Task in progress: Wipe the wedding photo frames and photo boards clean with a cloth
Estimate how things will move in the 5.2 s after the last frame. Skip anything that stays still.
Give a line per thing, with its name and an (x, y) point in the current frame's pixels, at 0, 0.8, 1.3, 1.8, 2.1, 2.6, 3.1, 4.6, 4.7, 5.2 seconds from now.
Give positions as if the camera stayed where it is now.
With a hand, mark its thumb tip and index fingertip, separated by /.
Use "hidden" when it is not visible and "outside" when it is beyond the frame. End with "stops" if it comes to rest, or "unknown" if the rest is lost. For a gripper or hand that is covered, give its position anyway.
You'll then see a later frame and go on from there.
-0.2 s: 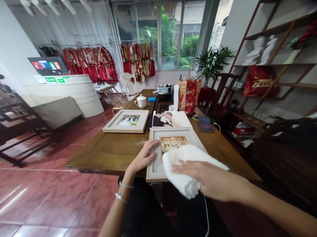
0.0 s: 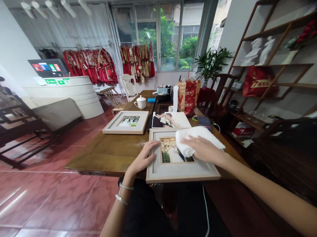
white cloth: (197, 141) (201, 157) (194, 135) (213, 170) (199, 135) (200, 161) (207, 160) (208, 180) (206, 175) (187, 131)
right hand: (199, 152)/(180, 143) (213, 171)/(186, 164) (191, 147)/(178, 135) (221, 187)/(193, 169) (196, 143)/(186, 131) (209, 177)/(182, 164) (200, 172)/(184, 156) (234, 202)/(190, 187) (228, 195)/(190, 182) (184, 140)/(173, 129)

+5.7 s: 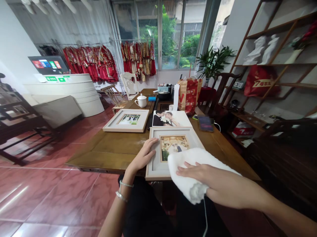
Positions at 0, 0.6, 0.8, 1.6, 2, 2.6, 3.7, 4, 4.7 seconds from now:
white cloth: (198, 171) (175, 168) (192, 158) (172, 132) (198, 131) (192, 164) (204, 164) (204, 134) (215, 162)
right hand: (211, 188)/(176, 175) (172, 185)/(156, 174) (182, 167)/(173, 162) (173, 141)/(159, 138) (195, 140)/(182, 132) (199, 178)/(173, 171) (213, 178)/(184, 168) (201, 143)/(188, 132) (220, 178)/(191, 164)

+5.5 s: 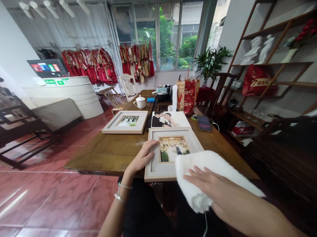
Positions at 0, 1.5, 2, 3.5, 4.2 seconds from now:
white cloth: (211, 178) (191, 145) (176, 159) (180, 141) (190, 131)
right hand: (217, 199)/(183, 178) (190, 158)/(173, 146) (183, 174)/(159, 163) (182, 152)/(165, 146) (188, 141)/(175, 131)

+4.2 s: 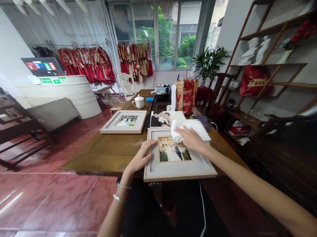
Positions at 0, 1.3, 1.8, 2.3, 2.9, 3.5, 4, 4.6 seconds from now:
white cloth: (189, 130) (189, 138) (207, 146) (186, 165) (203, 148) (186, 157) (181, 132) (191, 131)
right hand: (187, 140)/(174, 131) (187, 149)/(174, 139) (206, 159)/(188, 148) (195, 184)/(167, 166) (201, 163)/(182, 149) (196, 176)/(169, 162) (181, 143)/(166, 134) (191, 140)/(175, 134)

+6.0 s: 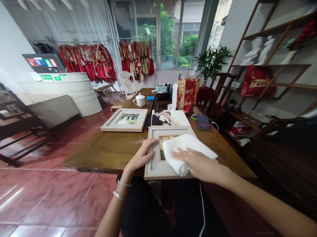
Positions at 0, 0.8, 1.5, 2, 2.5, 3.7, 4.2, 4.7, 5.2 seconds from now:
white cloth: (187, 152) (186, 155) (189, 143) (189, 140) (189, 137) (183, 162) (190, 133) (187, 164) (190, 129)
right hand: (193, 166)/(171, 156) (195, 168)/(170, 161) (187, 159)/(172, 145) unknown

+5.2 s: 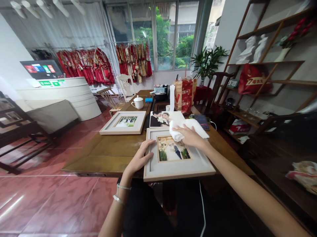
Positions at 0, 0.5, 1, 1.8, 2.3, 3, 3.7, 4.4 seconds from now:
white cloth: (187, 130) (165, 132) (173, 168) (184, 147) (201, 148) (193, 162) (183, 142) (194, 134)
right hand: (186, 139)/(172, 130) (165, 141)/(152, 138) (190, 186)/(157, 174) (193, 162)/(168, 149) (209, 162)/(184, 151) (209, 178)/(177, 166) (191, 156)/(169, 145) (200, 146)/(181, 138)

